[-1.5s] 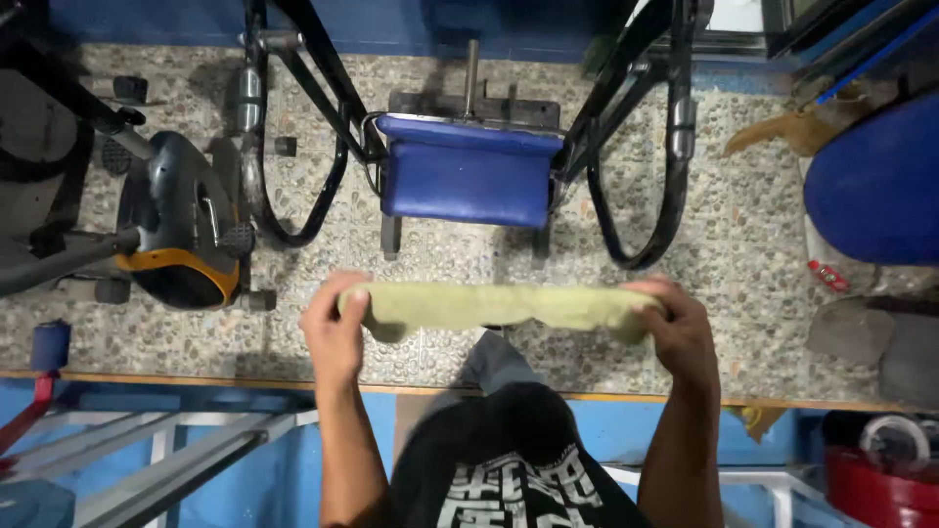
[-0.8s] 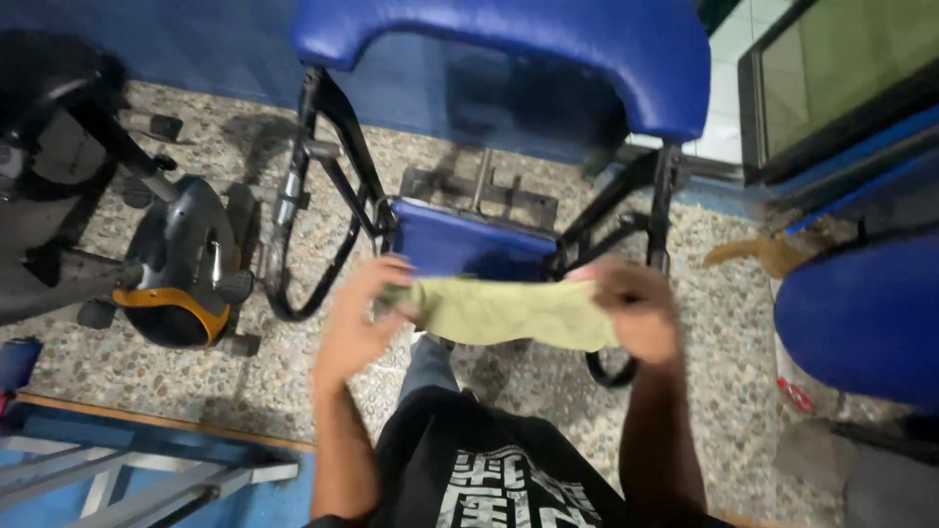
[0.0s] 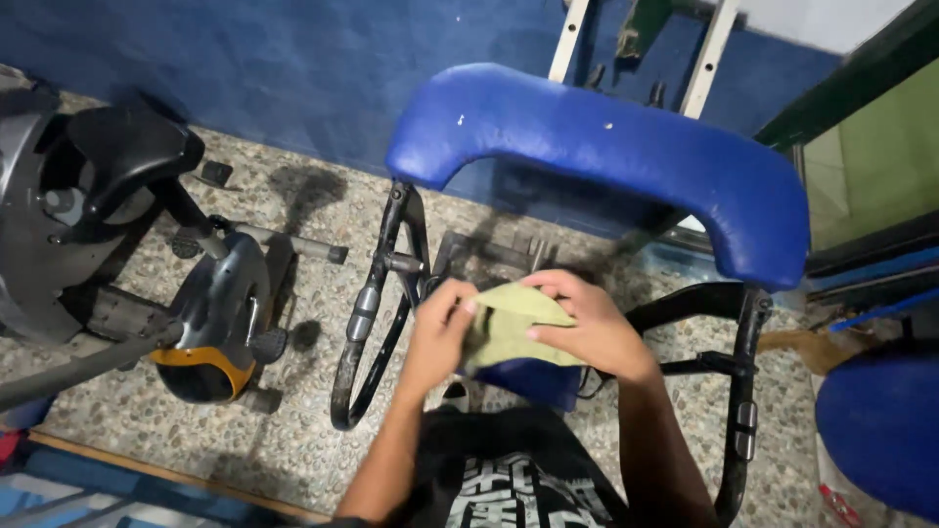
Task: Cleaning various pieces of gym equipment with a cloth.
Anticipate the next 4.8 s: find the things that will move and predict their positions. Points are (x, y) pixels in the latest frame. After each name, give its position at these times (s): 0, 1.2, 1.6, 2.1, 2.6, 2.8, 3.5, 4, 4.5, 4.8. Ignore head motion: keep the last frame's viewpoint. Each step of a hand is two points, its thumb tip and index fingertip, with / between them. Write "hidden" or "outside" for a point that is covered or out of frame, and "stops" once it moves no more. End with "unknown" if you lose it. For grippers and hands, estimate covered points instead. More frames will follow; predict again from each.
yellow-green cloth: (514, 324) (467, 298) (452, 288) (474, 297) (518, 299) (520, 300) (528, 230) (516, 198) (521, 204) (517, 207)
left hand: (475, 301)/(481, 308) (450, 261)/(466, 246) (394, 248)/(414, 246) (450, 233)/(464, 220) (446, 277)/(494, 295) (467, 306)/(461, 328) (422, 219)/(415, 192) (389, 153)/(359, 116) (383, 153)/(374, 125) (378, 164)/(370, 136)
right hand: (527, 335)/(528, 282) (501, 365)/(482, 322) (522, 379)/(521, 365) (504, 321)/(488, 295) (539, 292)/(544, 264) (542, 298)/(558, 271) (683, 243)/(697, 240) (661, 205)/(680, 182) (681, 210)/(693, 194) (668, 214)/(683, 195)

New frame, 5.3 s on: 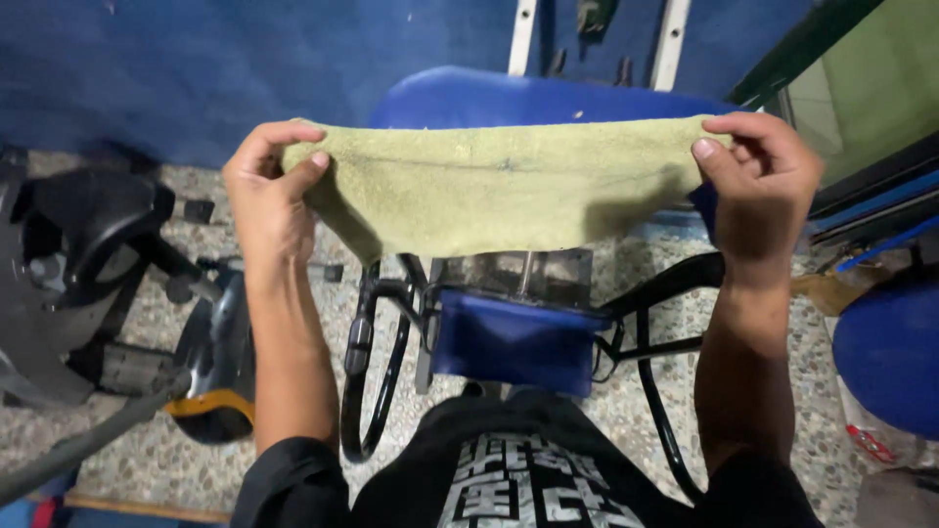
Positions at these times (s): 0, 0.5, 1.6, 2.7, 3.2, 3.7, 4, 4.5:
yellow-green cloth: (496, 186) (545, 150) (739, 257) (689, 178) (611, 126) (689, 191) (588, 152) (662, 172)
left hand: (324, 166)/(311, 138) (320, 85)/(311, 60) (517, 95)/(514, 105) (585, 91)/(583, 71) (532, 99)/(532, 96) (548, 117)/(544, 87) (533, 120)/(541, 95) (421, 119)/(402, 122)
right hand: (702, 147)/(710, 132) (792, 125)/(800, 110) outside (702, 168)/(736, 126) (582, 116)/(619, 82) (656, 189)/(715, 143) (559, 155)/(588, 110) (640, 170)/(654, 170)

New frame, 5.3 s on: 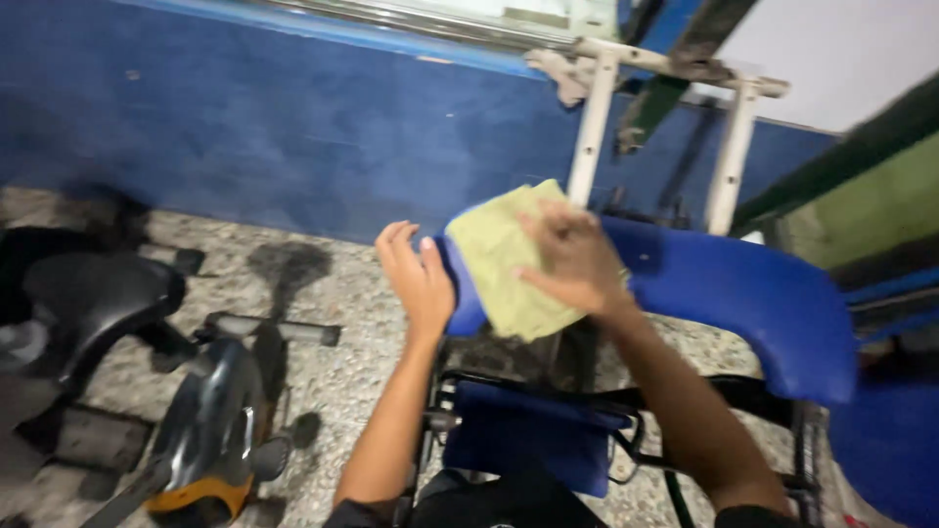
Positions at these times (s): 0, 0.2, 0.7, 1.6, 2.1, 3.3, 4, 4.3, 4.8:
yellow-green cloth: (516, 261) (508, 231) (481, 261) (467, 233) (480, 229) (464, 258) (522, 248) (569, 204) (602, 112)
left hand: (428, 238)/(422, 228) (417, 241)/(411, 226) (406, 244)/(404, 229) (412, 243)/(409, 228) (421, 243)/(415, 229) (384, 274)/(382, 273) (394, 299)/(390, 290) (502, 223)/(510, 219) (532, 227)/(533, 223)
right hand: (513, 269)/(516, 214) (491, 214)/(509, 183) (469, 269)/(475, 217) (437, 223)/(452, 199) (461, 213)/(478, 186) (440, 299)/(445, 223) (519, 255)/(524, 215) (578, 196)/(592, 166) (595, 118)/(642, 77)

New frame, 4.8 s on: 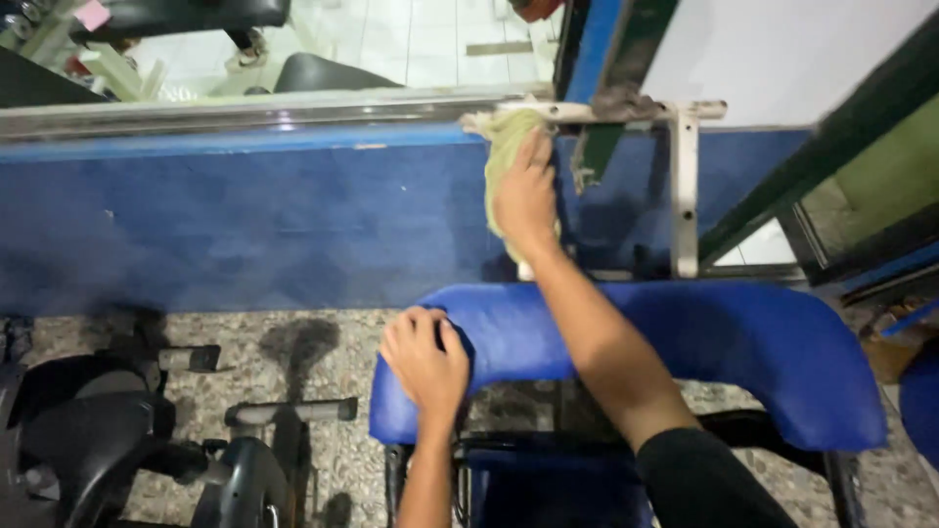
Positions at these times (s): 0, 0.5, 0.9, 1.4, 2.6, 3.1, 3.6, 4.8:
yellow-green cloth: (509, 173) (511, 181) (580, 247) (653, 206) (650, 315) (616, 300) (645, 314) (407, 326)
left hand: (448, 323)/(445, 321) (445, 322)/(442, 322) (455, 338)/(454, 335) (564, 293)/(552, 276) (562, 297)/(544, 290) (547, 296)/(538, 287) (535, 296)/(533, 287) (368, 364)/(345, 345)
right hand: (506, 179)/(536, 133) (511, 218)/(542, 160) (605, 252)/(604, 214) (644, 216)/(681, 200) (657, 319)/(651, 284) (602, 304)/(606, 256) (637, 334)/(635, 278) (387, 354)/(363, 314)

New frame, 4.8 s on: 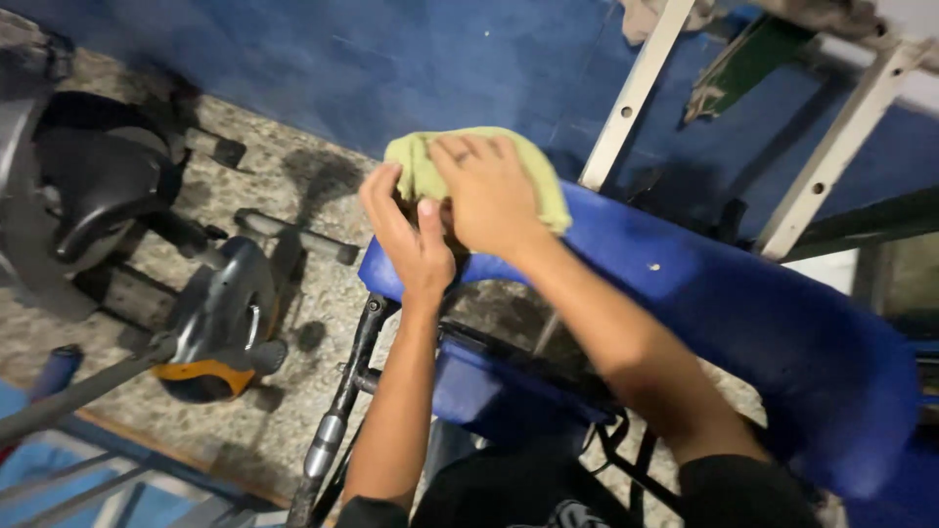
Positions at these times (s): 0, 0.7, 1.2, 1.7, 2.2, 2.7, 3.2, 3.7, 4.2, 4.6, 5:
yellow-green cloth: (477, 179) (487, 227) (435, 262) (397, 307) (379, 365) (337, 468) (365, 375) (368, 349) (360, 392) (338, 449) (353, 425)
left hand: (428, 197)/(407, 163) (423, 234)/(404, 208) (390, 389)/(377, 381) (376, 421)/(335, 390) (318, 445)/(297, 423) (270, 453)/(276, 441) (279, 441)/(279, 415) (353, 411)/(350, 370) (354, 403)/(346, 344) (430, 346)/(404, 277) (420, 330)/(412, 266)
right hand: (442, 198)/(435, 141) (448, 237)/(455, 166) (419, 291)/(405, 256) (366, 330)/(377, 308) (345, 401)/(359, 371) (320, 504)/(320, 472) (372, 383)/(407, 347) (326, 383)/(348, 363) (328, 404)/(347, 382) (326, 460)/(325, 444) (342, 423)/(342, 427)

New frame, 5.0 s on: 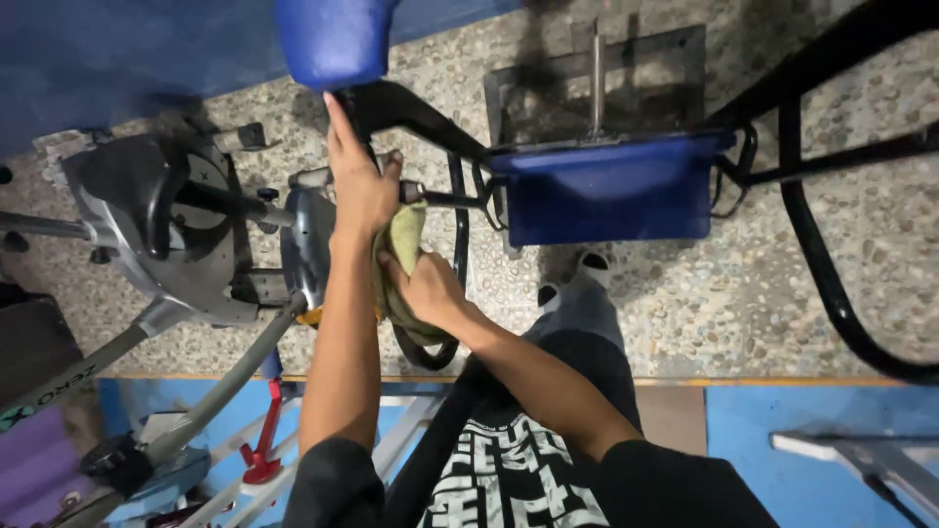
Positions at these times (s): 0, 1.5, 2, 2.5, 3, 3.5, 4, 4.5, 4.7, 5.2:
yellow-green cloth: (402, 267) (516, 228) (652, 283) (688, 231) (727, 228) (600, 260) (733, 230) outside outside outside
left hand: (396, 163)/(328, 102) (506, 216)/(491, 206) (548, 216)/(535, 210) unknown
right hand: (386, 265)/(400, 277) (503, 260)/(483, 244) (611, 287)/(626, 278) (651, 255)/(681, 232) (711, 232)/(735, 215) (608, 261)/(598, 274) (775, 252)/(763, 239) outside outside outside

